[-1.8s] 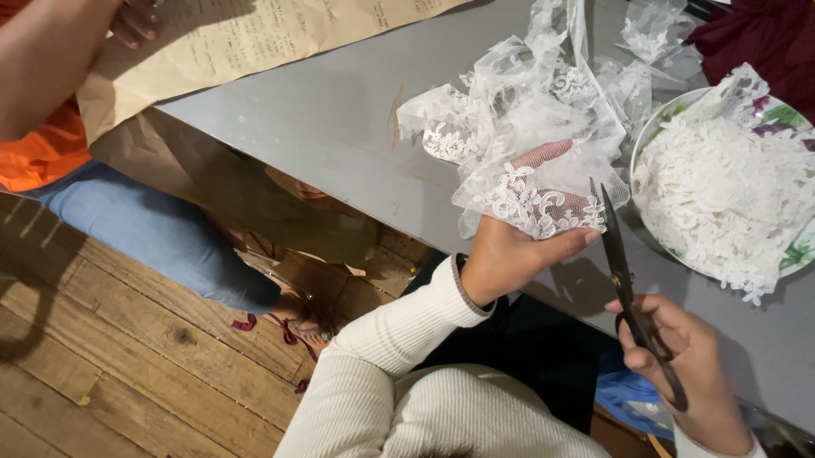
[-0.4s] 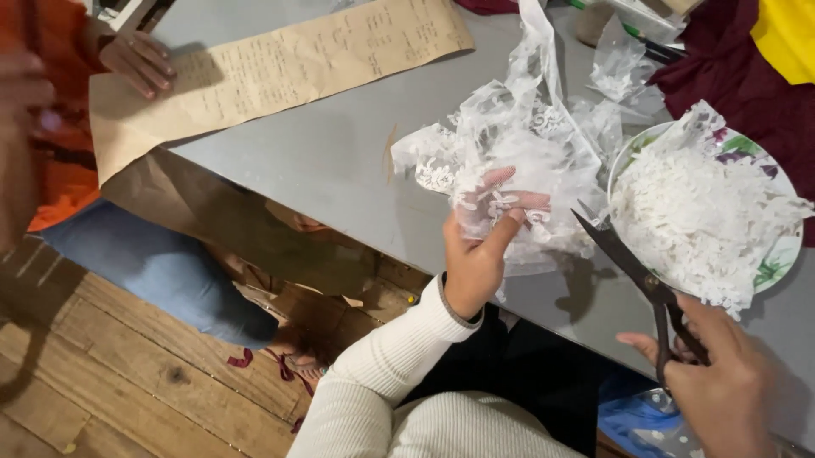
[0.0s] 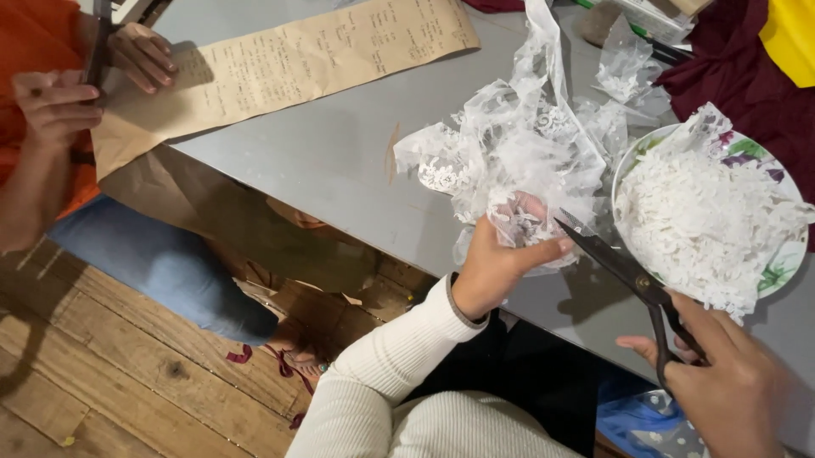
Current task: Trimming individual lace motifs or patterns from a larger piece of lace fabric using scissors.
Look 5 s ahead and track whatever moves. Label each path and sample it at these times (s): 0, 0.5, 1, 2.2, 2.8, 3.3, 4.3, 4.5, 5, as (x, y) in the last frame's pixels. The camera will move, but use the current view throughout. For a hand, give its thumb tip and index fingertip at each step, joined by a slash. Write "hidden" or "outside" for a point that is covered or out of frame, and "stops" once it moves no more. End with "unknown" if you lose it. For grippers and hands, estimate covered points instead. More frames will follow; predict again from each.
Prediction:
black scissors: (646, 285) (636, 292) (629, 294) (635, 304) (610, 306) (618, 304) (586, 308) (595, 309) (607, 306)
left hand: (566, 242)/(541, 225) (566, 238)/(548, 213) (566, 239)/(545, 210) (571, 241)/(545, 187) (573, 246)/(579, 224) (502, 207)/(555, 198) (556, 234)/(541, 175) (558, 246)/(532, 240) (561, 258)/(500, 276)
right hand: (625, 341)/(667, 302) (605, 348)/(664, 307) (599, 353)/(650, 310) (613, 371)/(647, 317) (602, 353)/(595, 325) (609, 350)/(597, 329) (588, 362)/(567, 331) (605, 374)/(579, 331) (607, 372)/(595, 326)

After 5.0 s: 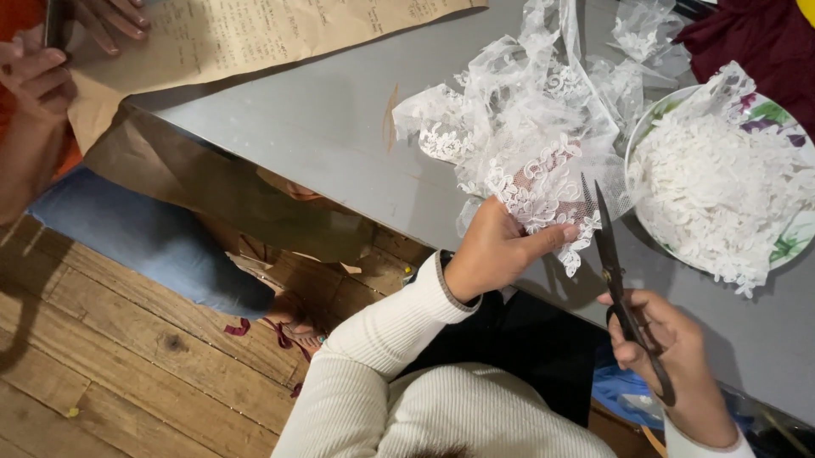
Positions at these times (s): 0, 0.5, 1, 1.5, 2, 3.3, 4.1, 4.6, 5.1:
black scissors: (614, 281) (618, 283) (640, 295) (624, 293) (597, 281) (630, 290) (610, 285) (622, 285) (628, 288)
left hand: (573, 233)/(508, 252) (575, 233)/(573, 202) (575, 241)/(578, 169) (580, 219)/(554, 203) (576, 218)/(533, 164) (575, 223)/(541, 130) (560, 223)/(551, 153) (579, 237)/(605, 164) (571, 237)/(621, 170)
right hand: (612, 348)/(600, 302) (628, 353)/(606, 309) (636, 366)/(642, 313) (614, 352)/(612, 313) (589, 328)/(576, 297) (622, 362)/(624, 317) (606, 339)/(597, 315) (639, 364)/(613, 311) (640, 356)/(621, 310)

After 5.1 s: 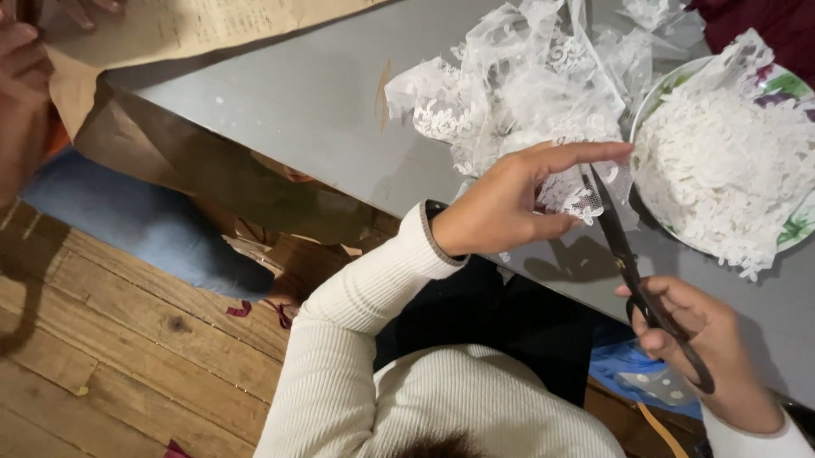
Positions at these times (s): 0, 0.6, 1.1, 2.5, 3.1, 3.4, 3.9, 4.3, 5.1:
black scissors: (629, 271) (632, 273) (630, 274) (625, 284) (628, 286) (639, 295) (631, 296) (622, 292) (620, 296)
left hand: (571, 219)/(626, 147) (568, 226)/(633, 164) (565, 221)/(637, 167) (579, 232)/(657, 164) (572, 242)/(659, 177) (565, 245)/(660, 198) (574, 236)/(662, 176) (587, 229)/(663, 157) (581, 236)/(665, 168)
right hand: (639, 340)/(621, 292) (650, 314)/(622, 297) (644, 322)/(622, 297) (647, 362)/(626, 310) (645, 358)/(630, 307) (660, 363)/(651, 309) (648, 366)/(626, 324) (622, 353)/(627, 326) (628, 362)/(614, 320)

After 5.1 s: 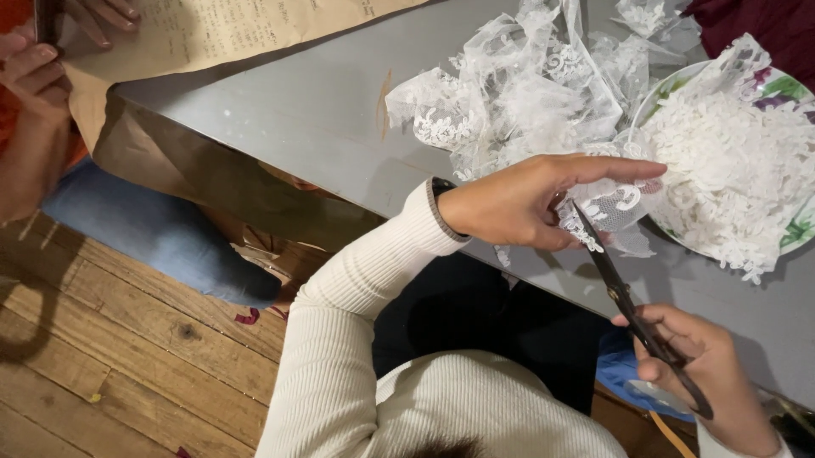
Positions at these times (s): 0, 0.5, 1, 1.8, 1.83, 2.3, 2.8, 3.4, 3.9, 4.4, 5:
black scissors: (621, 299) (641, 293) (719, 292) (664, 268) (662, 267) (653, 270) (649, 280) (671, 287) (695, 294) (669, 298) (656, 274)
large piece of white lace fabric: (520, 108) (521, 108) (517, 107) (519, 108) (519, 108) (519, 109) (520, 111) (518, 113) (519, 114) (537, 106) (534, 102)
left hand: (578, 239)/(657, 171) (597, 209)/(638, 154) (559, 163)/(557, 110) (596, 205)/(586, 139) (596, 206)/(587, 141) (599, 208)/(589, 143) (605, 211)/(595, 144) (605, 222)/(612, 139) (599, 237)/(647, 164) (606, 222)/(643, 150) (585, 199)/(622, 146)
right hand: (631, 364)/(616, 323) (624, 358)/(640, 319) (671, 350)/(740, 310) (619, 321)/(686, 286) (617, 320)/(685, 285) (616, 334)/(675, 288) (628, 341)/(653, 293) (664, 365)/(673, 306) (712, 378)/(706, 304) (670, 368)/(677, 315) (610, 329)/(679, 287)

